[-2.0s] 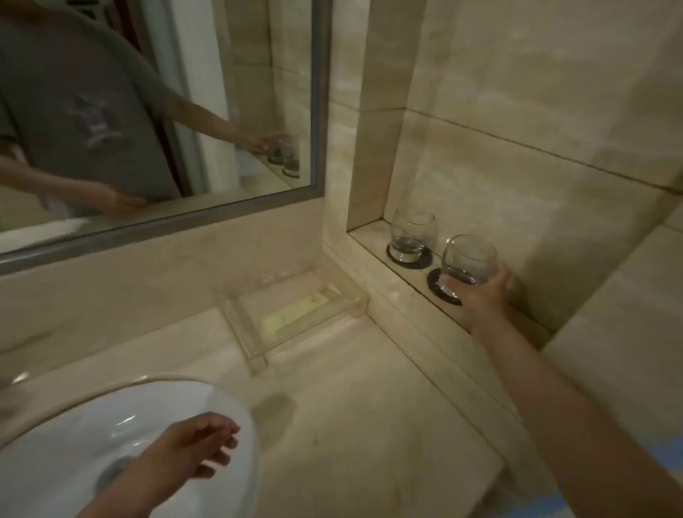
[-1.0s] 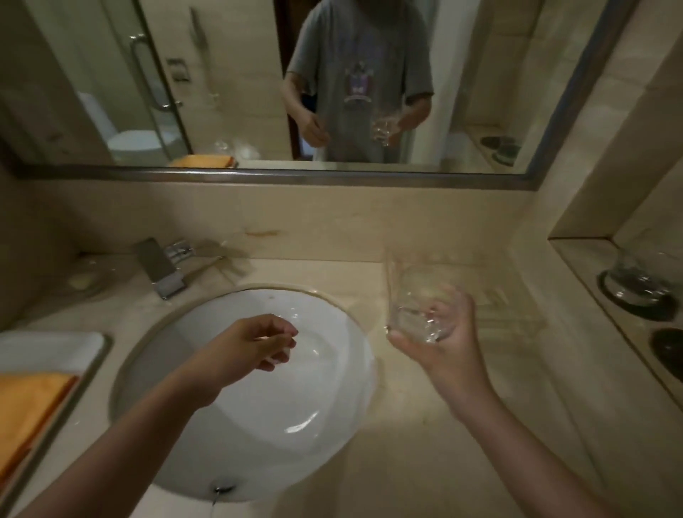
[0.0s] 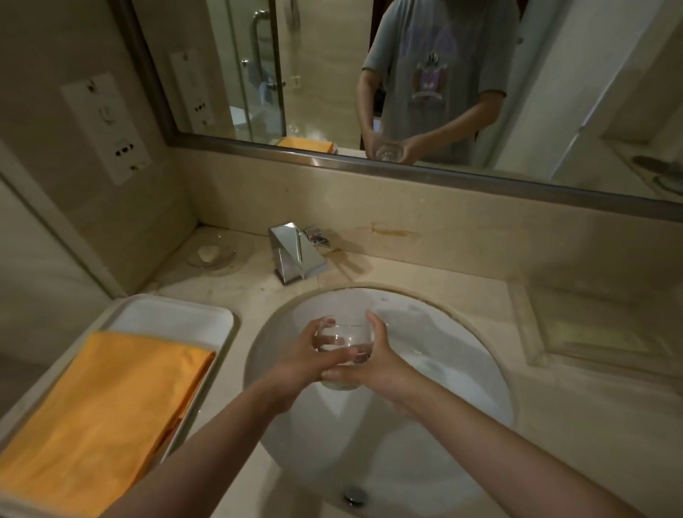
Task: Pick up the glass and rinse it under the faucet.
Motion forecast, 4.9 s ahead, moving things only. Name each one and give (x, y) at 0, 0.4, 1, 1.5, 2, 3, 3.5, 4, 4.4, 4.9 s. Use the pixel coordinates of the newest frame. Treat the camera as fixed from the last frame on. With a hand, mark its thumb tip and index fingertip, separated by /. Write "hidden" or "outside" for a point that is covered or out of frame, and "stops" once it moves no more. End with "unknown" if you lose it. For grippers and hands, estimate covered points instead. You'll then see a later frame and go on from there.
clear drinking glass: (343, 352) (321, 332) (323, 318) (323, 320) (326, 326) (326, 318) (322, 325) (327, 314) (322, 332) (325, 332)
left hand: (360, 350)/(340, 320) (331, 317)/(324, 322) (321, 294)/(324, 312) (319, 296)/(331, 315) (307, 294)/(336, 308) (315, 285)/(330, 299) (318, 282)/(306, 292) (327, 293)/(318, 290) (312, 289)/(338, 317) (314, 304)/(334, 324)
right hand: (325, 374)/(363, 310) (347, 267)/(344, 256) (325, 240)/(316, 237) (328, 236)/(316, 235) (311, 288)/(323, 300) (306, 336)/(316, 318) (305, 305)/(322, 309) (326, 296)/(306, 313) (329, 304)/(308, 329) (324, 318)/(338, 307)

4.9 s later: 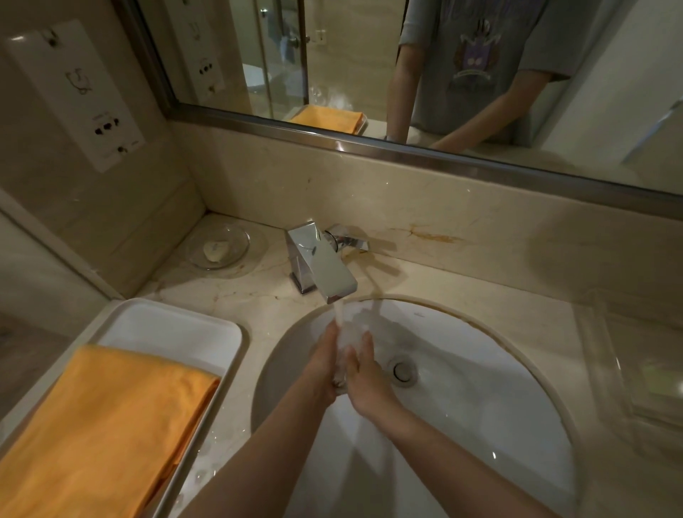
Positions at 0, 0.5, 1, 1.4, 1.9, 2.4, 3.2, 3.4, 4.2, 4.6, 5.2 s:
left hand: (336, 321)/(359, 342) (334, 327)/(342, 331) (346, 326)/(364, 345) (343, 321)/(332, 329) (342, 315)/(367, 332) (334, 317)/(369, 341) (336, 311)/(353, 333) (371, 341)/(355, 315) (350, 316)/(355, 331) (344, 322)/(349, 325) (329, 311)/(357, 322)
right hand: (348, 342)/(364, 324) (323, 348)/(351, 340) (347, 337)/(346, 337) (334, 358)/(353, 320) (329, 344)/(347, 327) (336, 333)/(367, 315) (360, 332)/(330, 342) (369, 323)/(337, 326) (333, 342)/(362, 327) (365, 303)/(340, 325) (363, 308)/(342, 329)

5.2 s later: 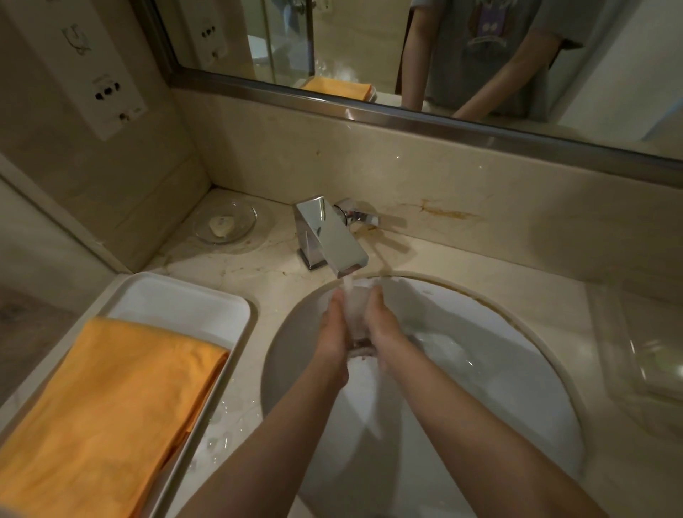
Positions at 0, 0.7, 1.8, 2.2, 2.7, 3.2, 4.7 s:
clear drinking glass: (357, 320) (355, 322) (362, 321) (362, 344) (352, 333) stops
left hand: (337, 287)/(366, 299) (341, 290)/(363, 307) (346, 341)/(360, 346) (353, 324)/(380, 314) (334, 314)/(357, 316) (344, 311)/(362, 326) (374, 310)/(371, 322)
right hand: (372, 284)/(350, 306) (353, 293)/(352, 296) (374, 290)/(376, 302) (364, 335)/(358, 353) (375, 303)/(366, 314) (340, 322)/(339, 328) (332, 362)/(335, 342)

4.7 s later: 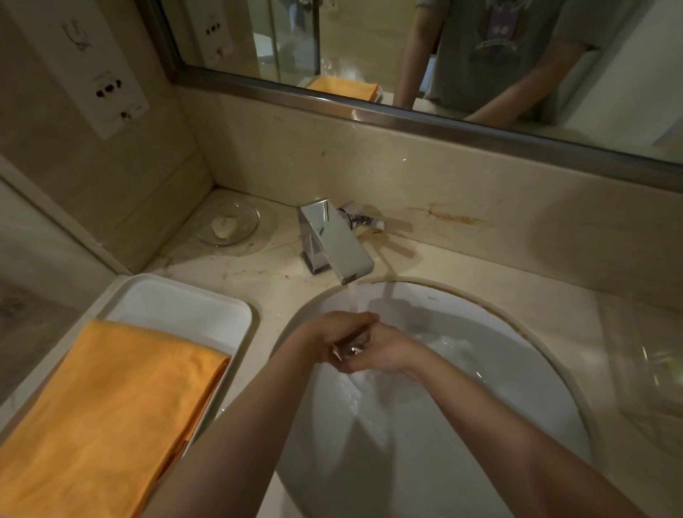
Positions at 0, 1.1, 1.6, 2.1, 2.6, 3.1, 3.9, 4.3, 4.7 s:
clear drinking glass: (352, 344) (361, 342) (359, 343) (363, 344) (365, 344) (373, 342) (370, 324) (372, 316) (367, 322)
left hand: (378, 317)/(376, 329) (337, 314)/(362, 324) (334, 331)/(355, 330) (364, 305)/(370, 321) (359, 302)/(379, 318) (361, 302)/(385, 313) (352, 291)/(381, 304) (345, 286)/(383, 294) (335, 298)/(367, 304)
right hand: (335, 370)/(338, 348) (341, 315)/(362, 316) (337, 356)/(351, 319) (338, 358)/(361, 316) (344, 329)/(375, 311) (359, 303)/(361, 317) (391, 285)/(378, 290) (379, 246)/(374, 216) (380, 258)/(375, 221)

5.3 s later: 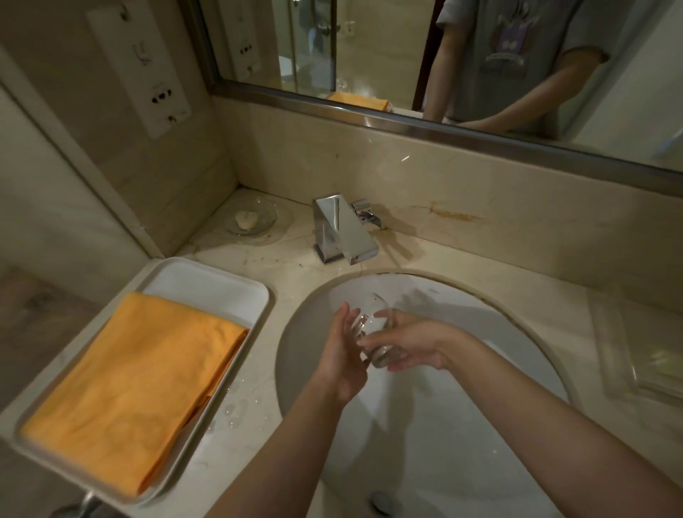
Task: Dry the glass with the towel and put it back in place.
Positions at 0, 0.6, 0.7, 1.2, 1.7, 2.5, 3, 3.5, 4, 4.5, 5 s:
clear drinking glass: (375, 331) (422, 373) (408, 365) (310, 390) (252, 435) (148, 410) (157, 401) (187, 379) (183, 352) (182, 355) (168, 341)
orange towel: (139, 387) (139, 387) (139, 387) (139, 387) (155, 372) (138, 383) (151, 378) (155, 382) (144, 387) (148, 392) (138, 389)
left hand: (350, 303)/(369, 307) (323, 369)/(335, 362) (311, 377)/(327, 357) (171, 443)/(163, 402) (141, 478)/(149, 405) (113, 399)/(139, 370) (139, 393)/(159, 346) (170, 382)/(170, 370) (133, 357)/(172, 310) (167, 352)/(168, 356) (129, 337)/(160, 344)
right hand: (359, 348)/(371, 315) (415, 399)/(405, 345) (395, 389)/(406, 342) (302, 424)/(308, 367) (237, 479)/(254, 409) (108, 459)/(165, 372) (133, 448)/(162, 364) (163, 426)/(190, 342) (157, 397)/(196, 325) (184, 390)/(177, 314) (158, 317)/(215, 281)

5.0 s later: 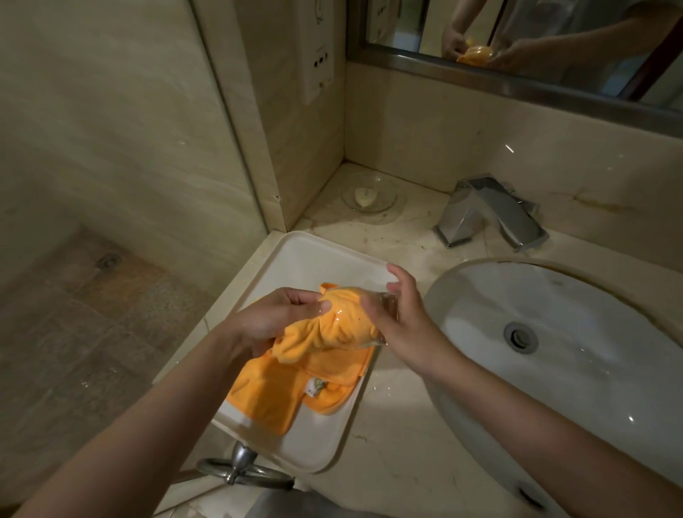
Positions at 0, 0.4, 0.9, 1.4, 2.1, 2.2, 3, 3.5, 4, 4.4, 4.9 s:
clear drinking glass: (356, 318) (349, 319) (350, 312) (354, 317) (354, 311) (347, 312) (350, 312) (342, 323) (351, 307) (436, 283) (378, 305)
orange towel: (304, 361) (302, 359) (300, 359) (300, 361) (303, 362) (299, 360) (299, 361) (295, 360) (299, 355) (296, 331) (297, 343)
left hand: (337, 313)/(342, 320) (333, 308)/(332, 323) (330, 308)/(337, 317) (326, 313)/(325, 323) (333, 311)/(330, 323) (324, 309)/(327, 322) (334, 303)/(334, 315) (331, 307)/(329, 316) (319, 289)/(329, 303) (278, 268)/(295, 276) (284, 273)/(290, 251)
right hand: (361, 295)/(378, 260) (342, 332)/(357, 290) (369, 272)/(360, 277) (344, 351)/(360, 291) (357, 297)/(365, 278) (345, 321)/(360, 282) (358, 269)/(345, 289) (340, 348)/(348, 295) (363, 331)/(362, 300) (408, 284)/(437, 275) (405, 296)/(359, 305)

